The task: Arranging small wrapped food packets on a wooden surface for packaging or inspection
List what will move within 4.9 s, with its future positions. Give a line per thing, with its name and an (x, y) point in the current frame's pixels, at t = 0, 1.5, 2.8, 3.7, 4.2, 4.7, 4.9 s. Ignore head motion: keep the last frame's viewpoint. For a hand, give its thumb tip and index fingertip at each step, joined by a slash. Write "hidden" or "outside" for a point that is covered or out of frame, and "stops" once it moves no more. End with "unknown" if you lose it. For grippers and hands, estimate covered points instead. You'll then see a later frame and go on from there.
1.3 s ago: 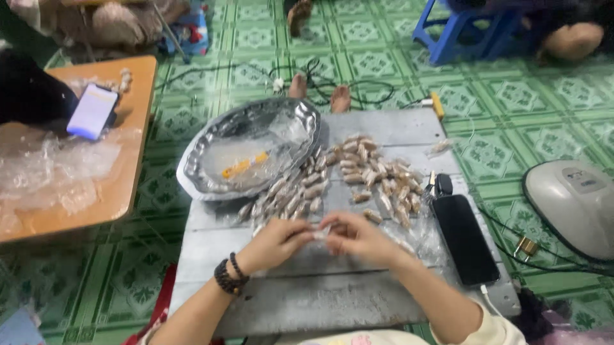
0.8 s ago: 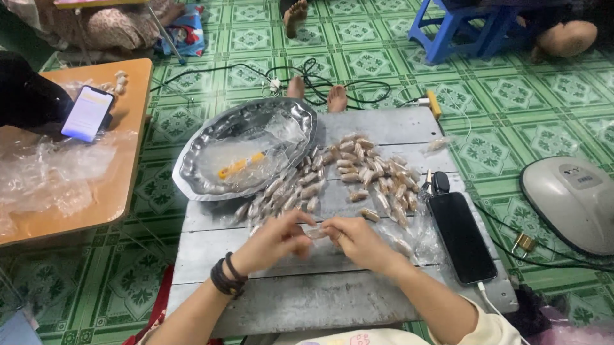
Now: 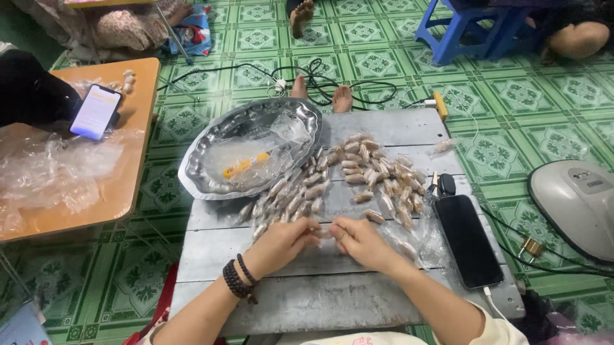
right hand: (329, 229)/(330, 241) (331, 231)/(320, 216) (329, 236)/(321, 223) (325, 238)/(318, 222) (335, 228)/(333, 242) (328, 234)/(324, 229) (334, 229)/(331, 234)

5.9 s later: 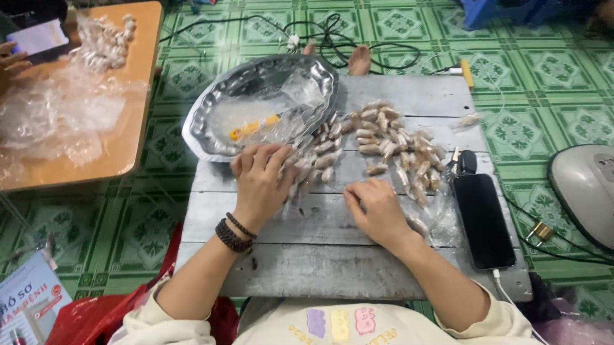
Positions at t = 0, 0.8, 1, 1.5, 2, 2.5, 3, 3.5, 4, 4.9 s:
small brown candy in clear wrapper: (377, 190) (359, 191) (347, 195) (345, 191) (361, 169) (331, 196) (331, 197) (338, 196) (339, 197) (335, 201)
left hand: (295, 165)/(291, 146) (265, 149)/(256, 131) (273, 153)/(257, 131) (274, 154)/(265, 137) (316, 195)/(315, 194) (324, 206)/(322, 202) (327, 203)/(321, 200) (326, 198)/(333, 192) (332, 195)/(334, 194) (331, 205)/(323, 198)
right hand: (343, 195)/(345, 191) (359, 197)/(360, 183) (345, 202)/(345, 187) (348, 197)/(342, 182) (361, 175)/(357, 166) (340, 201)/(337, 192) (339, 213)/(337, 198) (343, 202)/(340, 199) (348, 198)/(343, 193) (341, 206)/(341, 200)

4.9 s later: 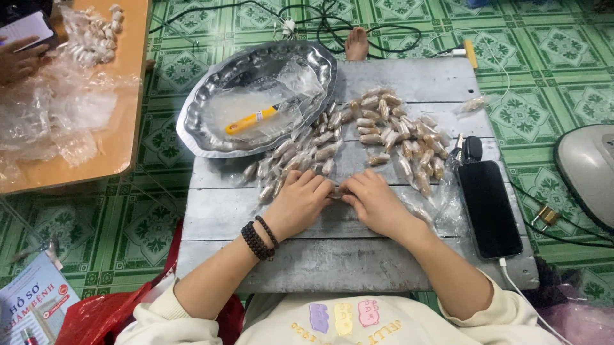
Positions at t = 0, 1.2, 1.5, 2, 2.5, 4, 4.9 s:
left hand: (333, 197)/(324, 190) (329, 188)/(329, 183) (327, 186)/(329, 176) (329, 188)/(326, 181) (321, 190)/(330, 182) (322, 190)/(327, 168) (332, 204)/(340, 188)
right hand: (343, 198)/(343, 191) (341, 196)/(338, 186) (343, 190)/(338, 183) (341, 187)/(339, 179) (345, 194)/(338, 193) (344, 196)/(335, 184) (349, 192)/(352, 204)

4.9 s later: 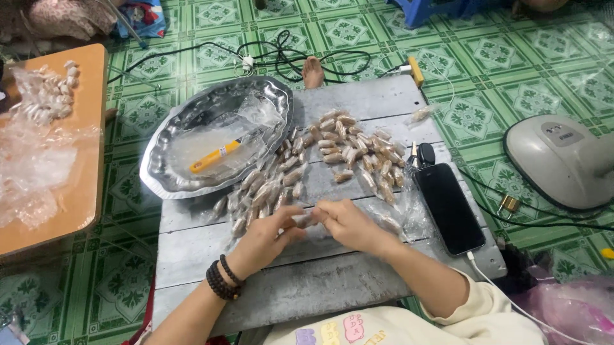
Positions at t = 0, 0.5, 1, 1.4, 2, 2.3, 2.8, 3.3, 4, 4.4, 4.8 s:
small brown candy in clear wrapper: (342, 175) (342, 175) (342, 175) (342, 175) (342, 175) (342, 175) (342, 175) (342, 175) (333, 185) (328, 191) (314, 198)
left hand: (298, 228)/(303, 211) (298, 225)/(298, 210) (292, 216)/(296, 222) (298, 230)/(299, 208) (289, 218)/(290, 203) (297, 235)/(295, 211) (289, 219)/(293, 221) (297, 234)/(300, 213) (265, 197)/(260, 188) (254, 190)/(249, 186) (252, 188)/(250, 189)
right hand: (313, 214)/(318, 225) (311, 218)/(307, 217) (307, 226)/(297, 209) (310, 214)/(309, 225) (307, 220)/(300, 209) (308, 217)/(304, 225) (304, 226)/(295, 215) (311, 212)/(311, 230) (322, 194)/(323, 181) (333, 196)/(327, 186) (318, 205)/(312, 200)

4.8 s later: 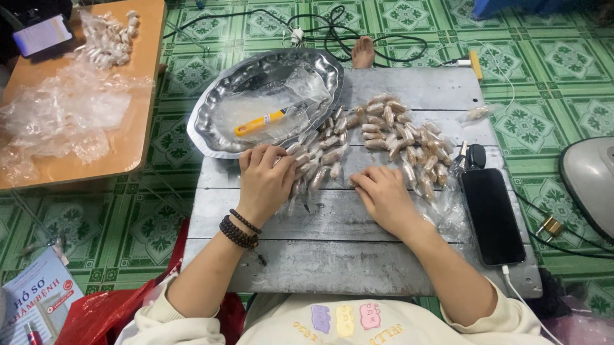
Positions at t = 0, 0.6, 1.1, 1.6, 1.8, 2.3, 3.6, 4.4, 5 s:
small brown candy in clear wrapper: (353, 181) (353, 182) (351, 182) (350, 182) (351, 183) (388, 162) (352, 195) hidden hidden
left hand: (295, 160)/(293, 160) (266, 143)/(263, 129) (249, 149)/(251, 129) (262, 146)/(256, 127) (264, 143)/(255, 119) (326, 187)/(335, 172) (340, 209)/(343, 202) unknown
right hand: (357, 188)/(352, 182) (355, 191)/(349, 182) (355, 193)/(349, 182) (355, 193)/(349, 182) (356, 192)/(350, 183) (377, 165)/(384, 157) (359, 204)/(354, 199) (365, 211)/(364, 207) (366, 213)/(359, 201)

